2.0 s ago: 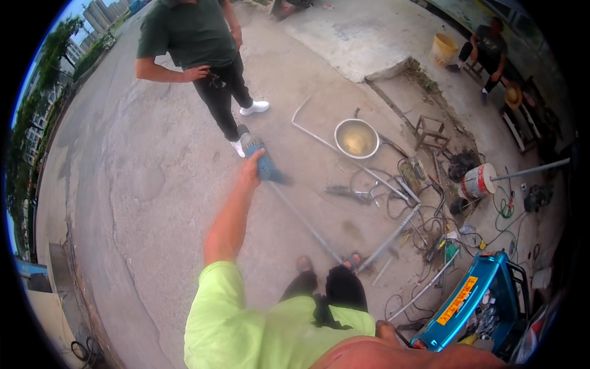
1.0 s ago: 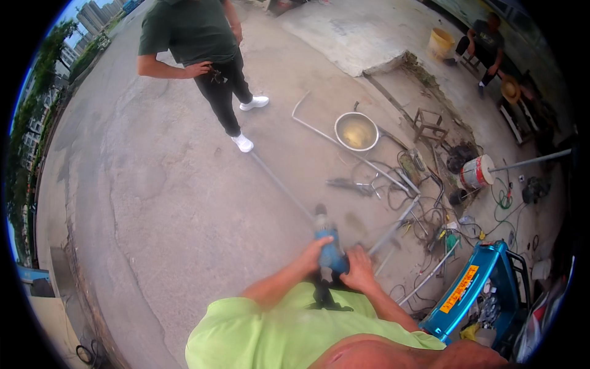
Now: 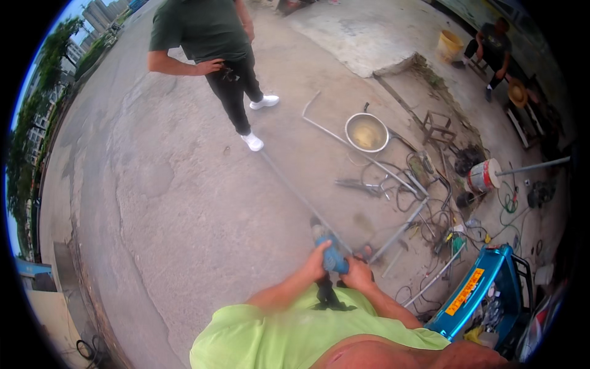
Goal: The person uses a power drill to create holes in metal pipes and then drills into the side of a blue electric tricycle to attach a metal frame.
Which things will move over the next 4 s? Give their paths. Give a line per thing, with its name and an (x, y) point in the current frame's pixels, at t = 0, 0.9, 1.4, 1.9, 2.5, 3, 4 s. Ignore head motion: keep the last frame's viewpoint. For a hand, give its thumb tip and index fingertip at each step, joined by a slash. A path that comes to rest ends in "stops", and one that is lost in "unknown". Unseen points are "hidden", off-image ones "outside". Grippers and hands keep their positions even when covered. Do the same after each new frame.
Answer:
blue corded power drill: (329, 251) (223, 5) (282, 33) (279, 64) (356, 185) (396, 262) (419, 335)
left hand: (327, 242)/(335, 246) (247, 165)/(250, 148) (280, 284)/(280, 283) (257, 245)/(257, 246) (268, 244)/(268, 244) (274, 281)/(272, 282) (339, 272)/(334, 270)
right hand: (343, 274)/(346, 262) (232, 41)/(237, 32) (283, 65)/(279, 56) (290, 92)/(285, 84) (360, 212)/(355, 205) (390, 278)/(388, 276) (408, 347)/(406, 346)

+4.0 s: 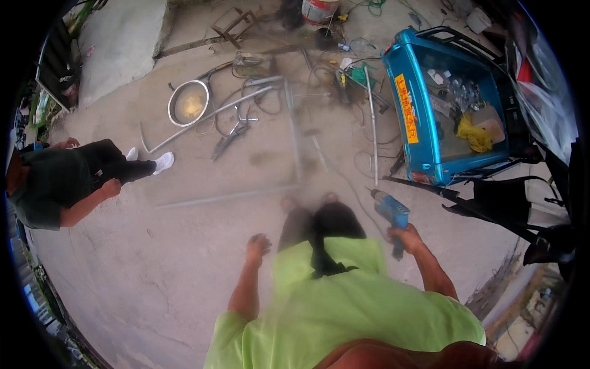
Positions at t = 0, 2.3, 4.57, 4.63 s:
blue corded power drill: (391, 209) (357, 61) (341, 67) (341, 67)
left hand: (264, 235)/(263, 234) (320, 97)/(319, 99) (276, 190)/(276, 194) (277, 200)/(277, 204)
right hand: (391, 231)/(390, 229) (359, 71)/(360, 74) (379, 147)/(378, 149) (379, 148)/(378, 151)

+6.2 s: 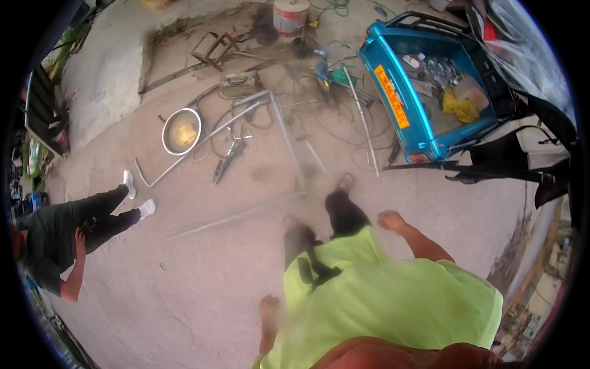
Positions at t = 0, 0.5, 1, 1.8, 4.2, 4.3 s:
left hand: (271, 295)/(270, 291) (269, 291)/(268, 290) (273, 280)/(272, 278) (234, 268)/(235, 267) (307, 204)/(305, 204) (306, 203)/(303, 204)
right hand: (379, 219)/(378, 217) (380, 238)/(378, 237) (395, 244)/(393, 243) (366, 255)/(364, 253) (486, 156)/(485, 154) (487, 155)/(485, 154)

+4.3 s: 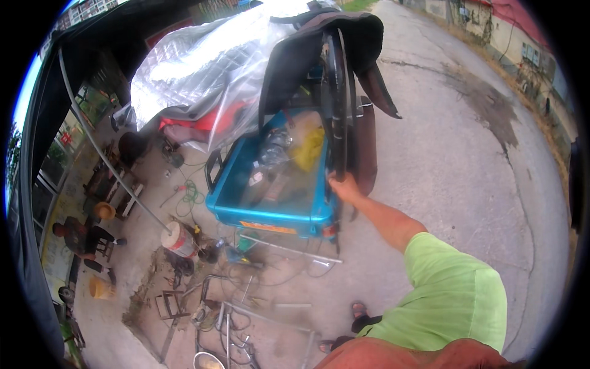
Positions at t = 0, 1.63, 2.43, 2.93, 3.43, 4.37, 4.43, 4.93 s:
left hand: (307, 347)/(308, 347) outside outside outside (340, 308)/(331, 301) (340, 249)/(329, 248) (339, 247)/(330, 246) outside
right hand: (329, 179)/(328, 179) (345, 158)/(342, 158) (344, 158)/(340, 159) (338, 167)/(335, 167) (338, 169)/(335, 169) (337, 175)/(333, 174) stops

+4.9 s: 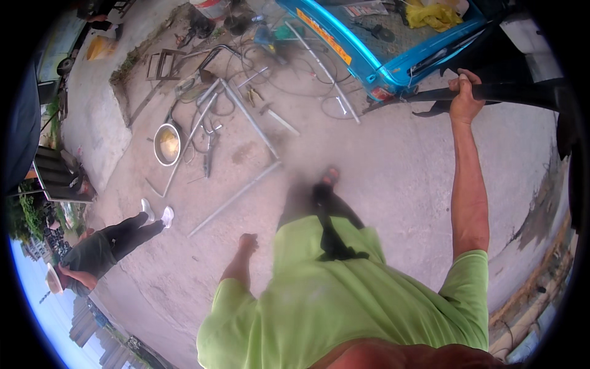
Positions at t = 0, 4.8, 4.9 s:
left hand: (257, 233)/(257, 238) (338, 113)/(337, 107) (338, 112)/(337, 106)
right hand: (460, 76)/(459, 69) (364, 94)/(372, 80) (346, 86)/(347, 69)

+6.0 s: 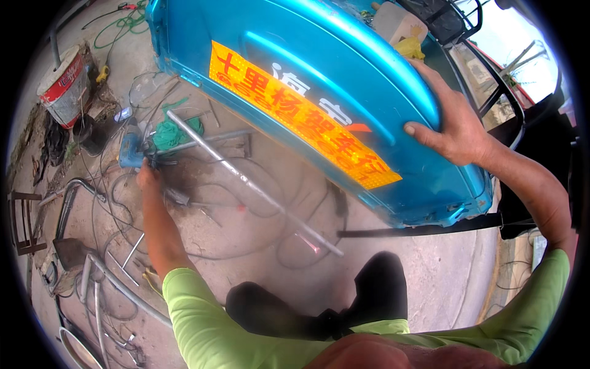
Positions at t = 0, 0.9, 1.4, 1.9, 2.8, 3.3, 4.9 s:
blue corded power drill: (132, 150) (114, 173) outside outside (461, 327) (463, 323) (448, 324)
left hand: (146, 160)/(151, 165) (139, 170)/(141, 168) (182, 368)/(169, 329) outside/(313, 360) (437, 346)/(418, 329) (436, 344)/(419, 325) (435, 342)/(423, 332)
right hand: (411, 125)/(409, 63) (411, 127)/(408, 66) (399, 118)/(396, 69) (555, 240)/(574, 183) (571, 205)/(567, 204) (571, 206)/(567, 204) (572, 208)/(571, 201)

